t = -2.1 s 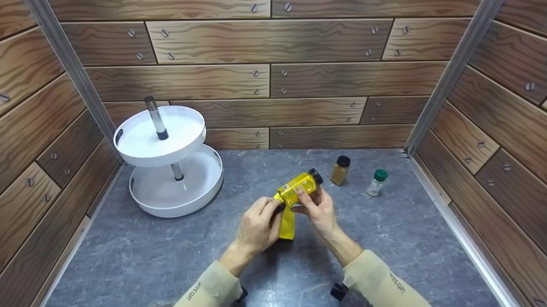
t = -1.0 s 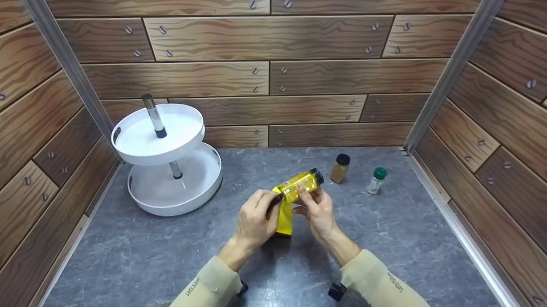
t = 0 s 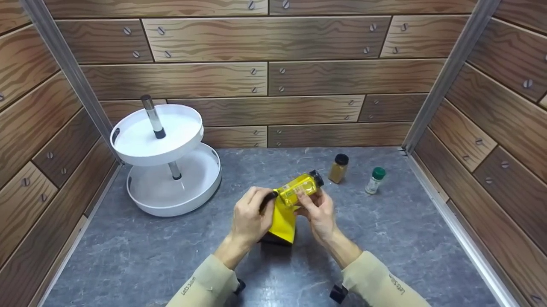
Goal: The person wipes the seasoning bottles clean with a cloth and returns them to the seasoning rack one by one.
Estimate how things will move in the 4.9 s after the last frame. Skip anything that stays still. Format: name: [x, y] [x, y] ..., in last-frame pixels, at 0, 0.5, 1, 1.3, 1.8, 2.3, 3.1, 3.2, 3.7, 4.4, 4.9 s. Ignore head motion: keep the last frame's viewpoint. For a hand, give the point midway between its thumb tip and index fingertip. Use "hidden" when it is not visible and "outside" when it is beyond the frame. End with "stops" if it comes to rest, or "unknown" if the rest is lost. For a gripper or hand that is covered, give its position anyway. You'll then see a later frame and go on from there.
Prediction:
yellow spice bottle with black cap: [300, 188] [303, 191] [303, 197] [303, 199] [302, 201] [300, 202] [299, 202] [298, 202] [295, 202] [289, 198] [273, 193]
yellow and black cloth: [281, 222] [271, 212] [266, 212] [264, 213] [263, 216] [250, 216] [235, 220] [234, 220] [230, 223] [224, 222] [224, 222]
left hand: [281, 198] [271, 195] [265, 194] [262, 194] [260, 197] [246, 198] [224, 207] [222, 209] [215, 217] [210, 218] [204, 213]
right hand: [306, 194] [309, 196] [310, 202] [309, 204] [310, 206] [308, 207] [306, 208] [305, 208] [302, 208] [297, 203] [281, 198]

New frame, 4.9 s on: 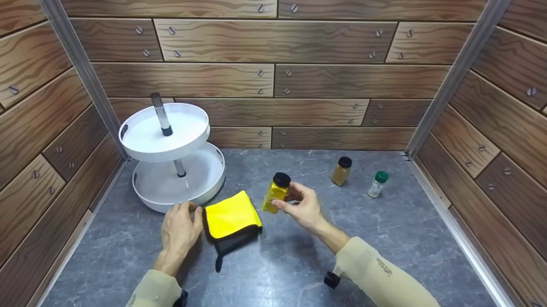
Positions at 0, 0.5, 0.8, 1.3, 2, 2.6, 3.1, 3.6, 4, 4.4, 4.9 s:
yellow spice bottle with black cap: [276, 193] [258, 193] [246, 186] [226, 177] [209, 168] [201, 174] [199, 178] stops
left hand: [208, 211] [200, 205] [197, 205] [193, 203] [192, 204] [192, 204] [193, 205] [192, 205] [192, 205] [191, 205] [196, 200]
right hand: [284, 198] [266, 197] [255, 190] [236, 181] [220, 174] [214, 180] [212, 188] [210, 188] [210, 187] [217, 180] [232, 179]

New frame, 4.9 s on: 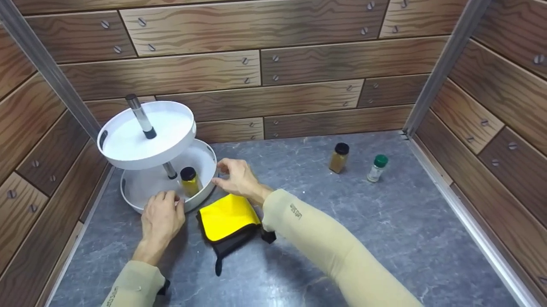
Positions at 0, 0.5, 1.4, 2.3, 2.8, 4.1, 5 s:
left hand: [190, 203] [202, 203] [218, 206] [217, 211] [216, 212] [219, 213] [219, 215]
right hand: [225, 178] [243, 183] [264, 193] [291, 192] [325, 184] [347, 163] [347, 165]

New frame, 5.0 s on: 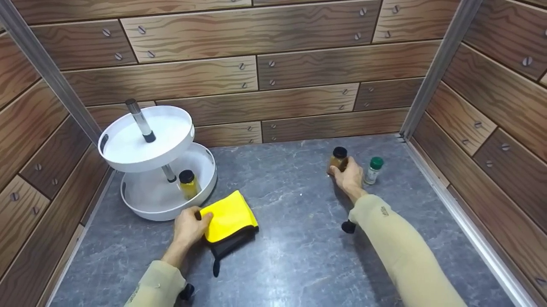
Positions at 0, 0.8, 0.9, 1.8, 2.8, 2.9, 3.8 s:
yellow and black cloth: [229, 222] [228, 217] [226, 215] [219, 209] [238, 207] [243, 207] [264, 201]
brown spice bottle with black cap: [338, 161] [331, 162] [331, 162] [323, 165] [293, 200] [289, 203] [280, 211]
left hand: [217, 217] [218, 207] [219, 205] [221, 193] [242, 193] [246, 193] [275, 209]
right hand: [344, 168] [338, 169] [337, 169] [329, 172] [303, 204] [299, 208] [288, 216]

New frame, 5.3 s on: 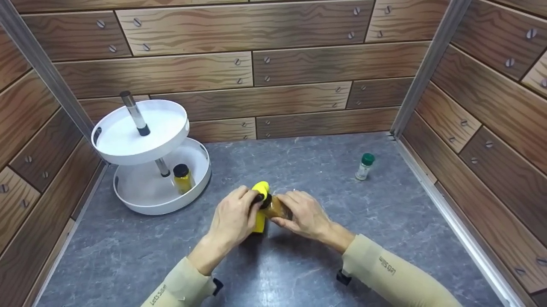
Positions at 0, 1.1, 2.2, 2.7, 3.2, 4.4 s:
brown spice bottle with black cap: [273, 206] [271, 206] [276, 201] [274, 197] [277, 191] [279, 183]
left hand: [268, 203] [267, 203] [257, 194] [270, 199] [271, 210] [272, 211]
right hand: [281, 211] [281, 211] [284, 204] [282, 199] [285, 194] [287, 186]

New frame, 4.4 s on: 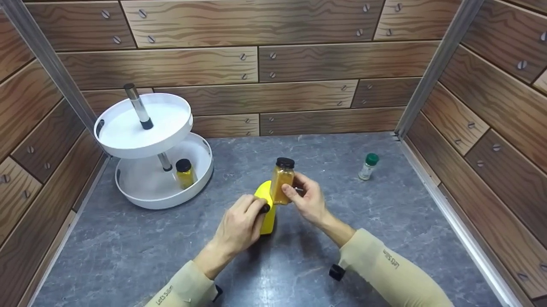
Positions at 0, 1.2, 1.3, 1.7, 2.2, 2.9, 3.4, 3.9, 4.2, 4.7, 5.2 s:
yellow and black cloth: [267, 206] [268, 208] [267, 211] [265, 219] [259, 217] [254, 214] [253, 213] [254, 213] [254, 212] stops
brown spice bottle with black cap: [282, 181] [283, 183] [284, 182] [287, 183] [291, 196] [292, 211] [293, 213] [293, 214] [293, 214] [289, 215] [287, 205]
left hand: [274, 209] [277, 208] [277, 211] [270, 207] [259, 203] [255, 200] [254, 199] [254, 199] [254, 198] stops
right hand: [290, 184] [291, 186] [292, 185] [295, 187] [299, 199] [299, 214] [300, 216] [300, 214] [302, 216] [298, 219] [295, 208]

